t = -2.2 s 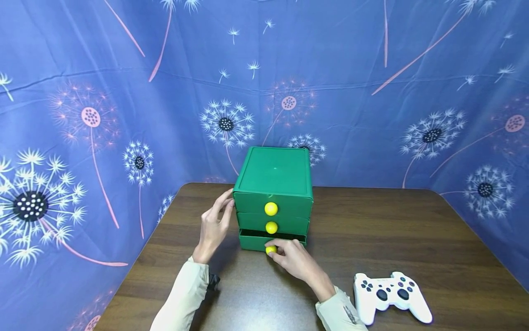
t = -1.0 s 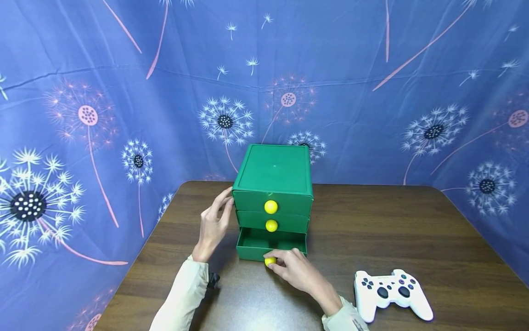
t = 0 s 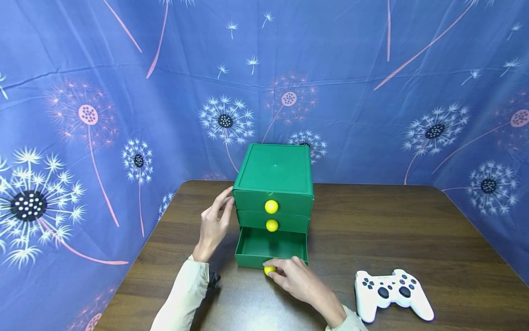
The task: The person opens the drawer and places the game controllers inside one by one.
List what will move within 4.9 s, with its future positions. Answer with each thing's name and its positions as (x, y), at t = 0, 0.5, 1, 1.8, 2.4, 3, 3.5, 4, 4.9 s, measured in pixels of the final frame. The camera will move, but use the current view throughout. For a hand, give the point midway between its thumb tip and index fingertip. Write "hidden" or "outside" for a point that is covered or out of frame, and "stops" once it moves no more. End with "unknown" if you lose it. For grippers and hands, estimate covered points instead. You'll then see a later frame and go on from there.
green drawer with yellow knob: (269, 255) (270, 258) (269, 260) (270, 265) stops
right hand: (271, 274) (269, 279) (269, 283) (267, 294) (268, 298) (266, 299) (270, 301) (288, 298) (331, 286)

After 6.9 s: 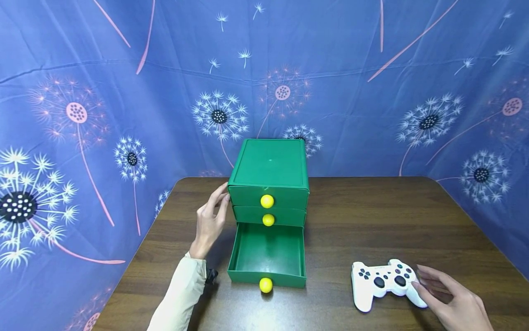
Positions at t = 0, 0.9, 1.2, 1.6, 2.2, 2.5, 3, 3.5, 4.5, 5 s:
white game controller: (388, 279) (389, 279) (389, 279) (387, 278) (379, 276) (374, 276) (363, 266) (337, 256) (304, 247) (293, 244)
right hand: (421, 278) (418, 286) (418, 286) (418, 287) (412, 287) (408, 287) (396, 279) (367, 265) (335, 256) (322, 254)

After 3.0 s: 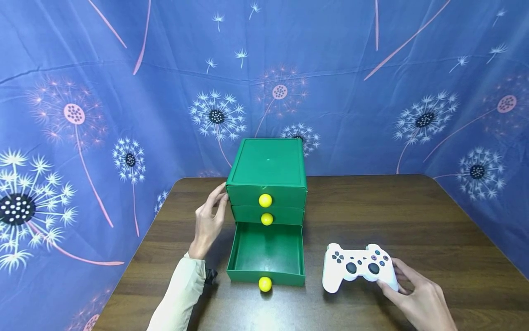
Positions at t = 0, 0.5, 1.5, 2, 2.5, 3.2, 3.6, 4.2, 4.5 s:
white game controller: (360, 263) (335, 254) (302, 245) (291, 242) (283, 243) (273, 247) (270, 247) stops
right hand: (393, 276) (364, 263) (333, 254) (320, 252) (313, 251) (302, 253) (297, 254) stops

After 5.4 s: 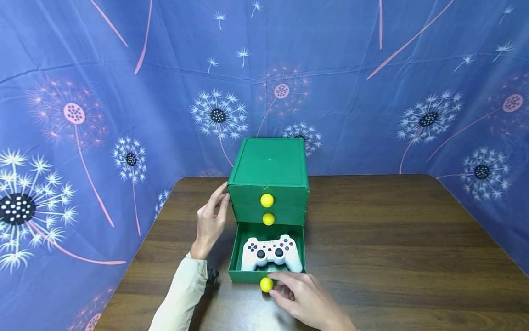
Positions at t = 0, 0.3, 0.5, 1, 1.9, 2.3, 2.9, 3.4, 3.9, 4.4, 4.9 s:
green drawer with yellow knob: (267, 273) (267, 273) (267, 273) (267, 272) (268, 263) (268, 261) (268, 258) (268, 255) (269, 250) (268, 243) (269, 239)
right hand: (273, 288) (267, 293) (266, 295) (265, 294) (266, 281) (267, 279) (269, 276) (269, 272) (268, 266) (268, 258) (269, 253)

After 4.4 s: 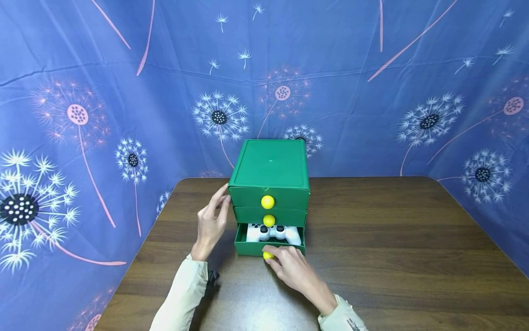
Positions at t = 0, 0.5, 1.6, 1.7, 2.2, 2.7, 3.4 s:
green drawer with yellow knob: (269, 245) (269, 240) (268, 233) stops
right hand: (269, 259) (270, 254) (270, 244) (270, 243) stops

